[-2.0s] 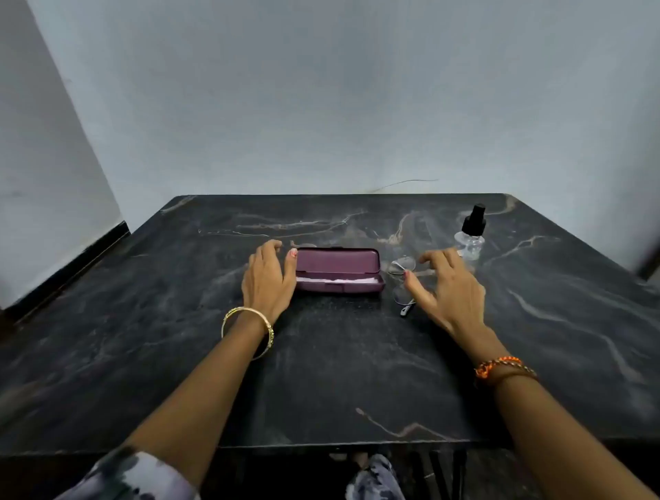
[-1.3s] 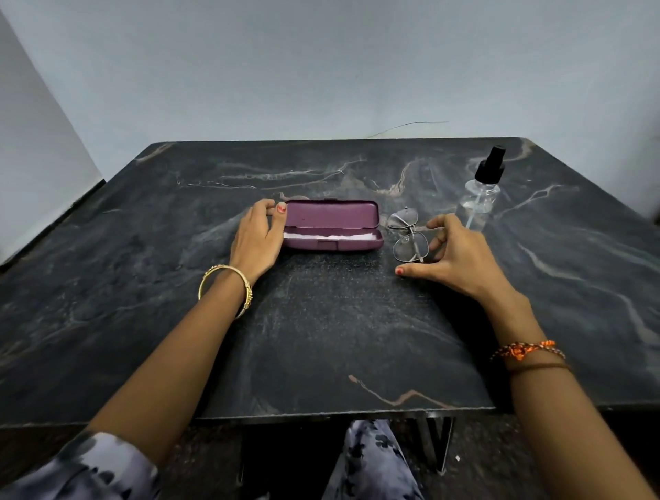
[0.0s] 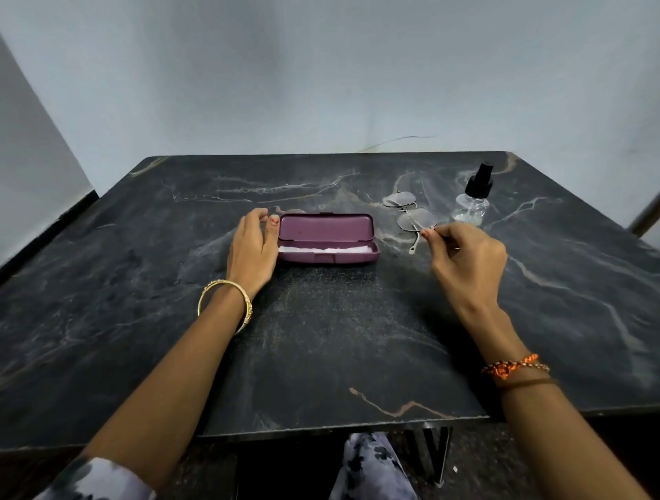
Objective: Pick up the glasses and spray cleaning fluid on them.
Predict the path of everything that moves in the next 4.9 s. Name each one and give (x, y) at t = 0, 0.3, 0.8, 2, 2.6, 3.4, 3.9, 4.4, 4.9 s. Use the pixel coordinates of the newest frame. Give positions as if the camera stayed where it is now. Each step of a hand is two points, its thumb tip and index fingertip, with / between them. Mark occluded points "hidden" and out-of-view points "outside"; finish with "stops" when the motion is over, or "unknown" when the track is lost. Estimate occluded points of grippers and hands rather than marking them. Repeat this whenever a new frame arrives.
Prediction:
wire-rimmed glasses: (408, 210) (364, 194) (300, 185) (369, 151) (409, 150) (440, 149) (427, 137) (421, 143) (421, 151)
left hand: (273, 216)/(267, 211) (274, 209)/(273, 193) (238, 182)/(249, 167) (296, 151)/(299, 135) (343, 153)/(338, 131) (372, 145)/(373, 123) (368, 137)/(367, 116) (364, 141)/(362, 121) (364, 143)/(363, 122)
right hand: (429, 228)/(433, 238) (406, 222)/(408, 228) (358, 197)/(351, 195) (439, 150)/(436, 139) (469, 142)/(464, 134) (490, 147)/(510, 126) (447, 186)/(479, 161) (447, 200)/(481, 138) (446, 200)/(475, 140)

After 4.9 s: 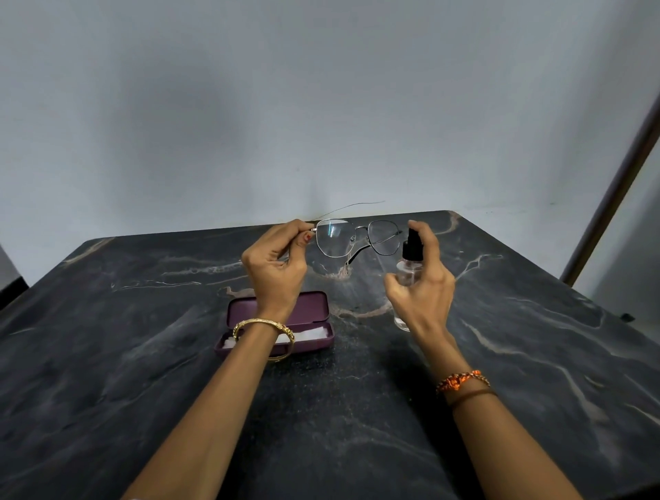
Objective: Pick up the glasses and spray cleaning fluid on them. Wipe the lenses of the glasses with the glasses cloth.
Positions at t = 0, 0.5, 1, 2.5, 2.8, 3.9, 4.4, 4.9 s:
wire-rimmed glasses: (361, 236) (361, 237) (368, 240) (338, 214) (278, 209) (215, 239) (219, 245) (222, 248)
clear spray bottle with black nozzle: (408, 278) (419, 272) (386, 282) (416, 285) stops
white glasses cloth: (299, 335) (299, 335) (299, 335) (299, 335) (299, 335) (260, 353) stops
purple glasses case: (284, 323) (284, 323) (284, 323) (284, 323) (284, 323) (269, 332) stops
left hand: (306, 230)/(302, 212) (306, 231)/(305, 217) (318, 236)/(315, 219) (284, 219)/(277, 206) (214, 210)/(206, 195) (151, 247)/(136, 233) (155, 253)/(137, 238) (157, 255)/(140, 240)
right hand: (394, 275)/(411, 222) (401, 269)/(428, 214) (370, 282)/(376, 229) (385, 261)/(445, 226) (353, 274)/(365, 248) (300, 334)/(305, 332) (292, 336)/(305, 327) (300, 333)/(302, 336)

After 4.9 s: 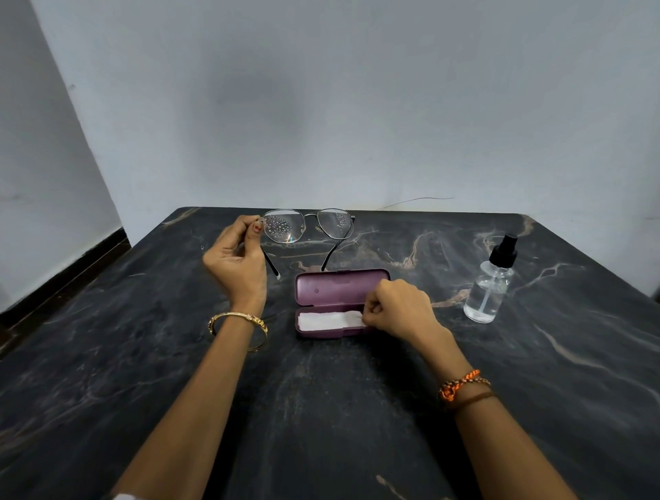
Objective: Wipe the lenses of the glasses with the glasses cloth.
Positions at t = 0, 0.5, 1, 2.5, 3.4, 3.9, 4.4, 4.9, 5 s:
wire-rimmed glasses: (310, 223) (309, 222) (310, 222) (344, 220) (361, 225) (384, 247) (391, 252) stops
white glasses cloth: (332, 321) (332, 318) (335, 301) (411, 230) (415, 235) (412, 239) (420, 240) (427, 237) (426, 238)
left hand: (258, 222)/(245, 207) (256, 220)/(243, 206) (257, 221)/(242, 205) (285, 220)/(282, 207) (300, 224)/(300, 213) (325, 244)/(333, 235) (337, 248)/(342, 239) (360, 255)/(353, 251) (350, 250)/(349, 248)
right hand: (368, 312)/(369, 314) (369, 311)/(368, 313) (364, 288)/(362, 294) (408, 257)/(394, 228) (406, 246)/(408, 228) (412, 236)/(409, 240) (413, 234)/(412, 230) (421, 233)/(422, 225) (418, 232)/(419, 228)

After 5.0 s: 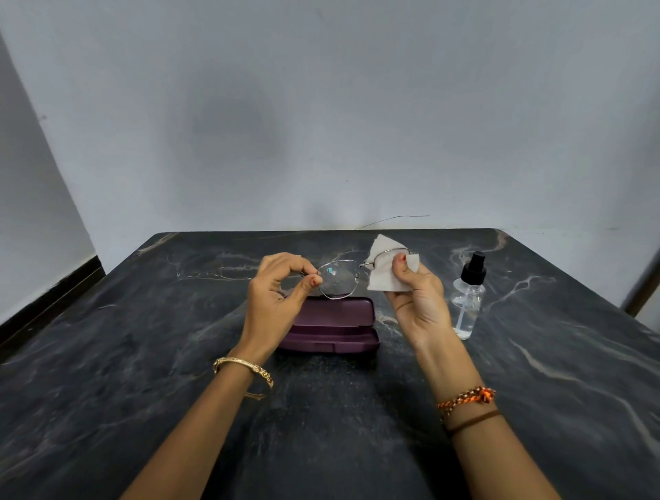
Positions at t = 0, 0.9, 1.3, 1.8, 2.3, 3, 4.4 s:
wire-rimmed glasses: (363, 271) (362, 269) (369, 274) (367, 273) (369, 275) (365, 276) (378, 278)
white glasses cloth: (390, 264) (392, 270) (393, 267) (399, 267) (394, 264) (390, 274) (410, 270)
left hand: (321, 275)/(320, 274) (315, 272)/(315, 263) (322, 281)/(325, 273) (316, 276)/(321, 271) (324, 283)/(327, 278) (318, 280)/(319, 277) (329, 287)/(330, 283)
right hand: (390, 254)/(390, 250) (390, 255)/(390, 254) (391, 257)/(393, 253) (406, 251)/(397, 254) (391, 255)/(394, 247) (398, 272)/(387, 260) (420, 260)/(407, 255)

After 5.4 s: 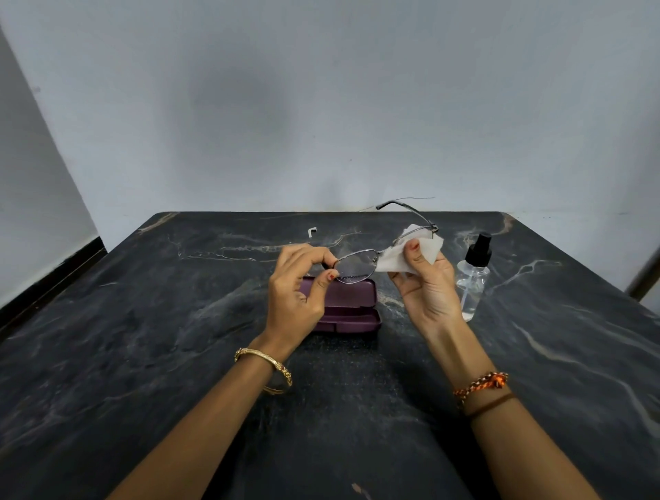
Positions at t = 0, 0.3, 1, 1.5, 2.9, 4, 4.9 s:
wire-rimmed glasses: (382, 257) (373, 255) (381, 261) (374, 256) (369, 252) (353, 231) (358, 234)
white glasses cloth: (408, 250) (399, 260) (407, 253) (405, 257) (419, 248) (364, 272) (370, 267)
left hand: (332, 265)/(334, 262) (322, 253)/(323, 252) (334, 267)/(335, 262) (325, 259)/(326, 255) (320, 261)/(328, 259) (316, 256)/(320, 249) (320, 263)/(323, 257)
right hand: (418, 249)/(404, 235) (404, 252)/(392, 244) (418, 248)/(405, 235) (406, 240)/(408, 239) (422, 232)/(415, 239) (390, 255)/(362, 255) (397, 261)/(363, 249)

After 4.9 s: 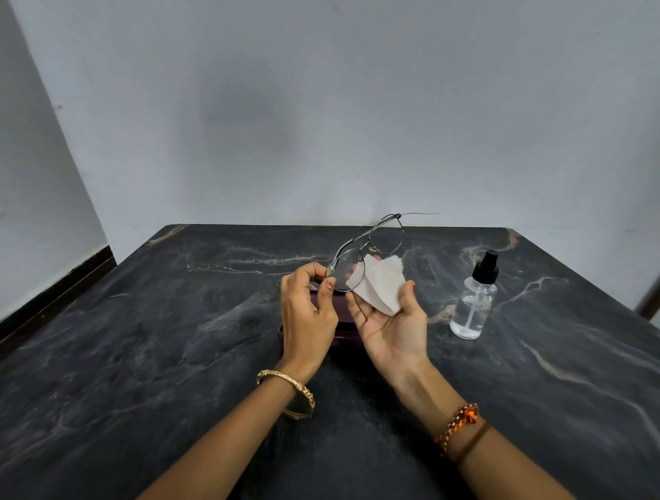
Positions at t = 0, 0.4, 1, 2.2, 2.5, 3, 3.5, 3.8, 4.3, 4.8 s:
wire-rimmed glasses: (366, 250) (363, 249) (394, 267) (401, 277) (401, 273) (406, 276) (403, 271) (410, 272) (402, 272) (403, 274)
left hand: (328, 278)/(331, 272) (325, 274)/(328, 267) (351, 286)/(355, 277) (346, 288)/(348, 283) (348, 283)/(353, 270) (350, 287)/(353, 278) (351, 281)/(354, 270) (362, 289)/(364, 275) (351, 282)/(352, 266) (361, 294)/(363, 286)
right hand: (404, 277)/(371, 265) (387, 274)/(362, 268) (376, 276)/(362, 272) (366, 281)/(356, 269) (368, 285)/(364, 267) (374, 277)/(365, 262) (380, 273)/(376, 267) (380, 271)/(374, 265) (370, 288)/(364, 277) (373, 274)/(368, 265)

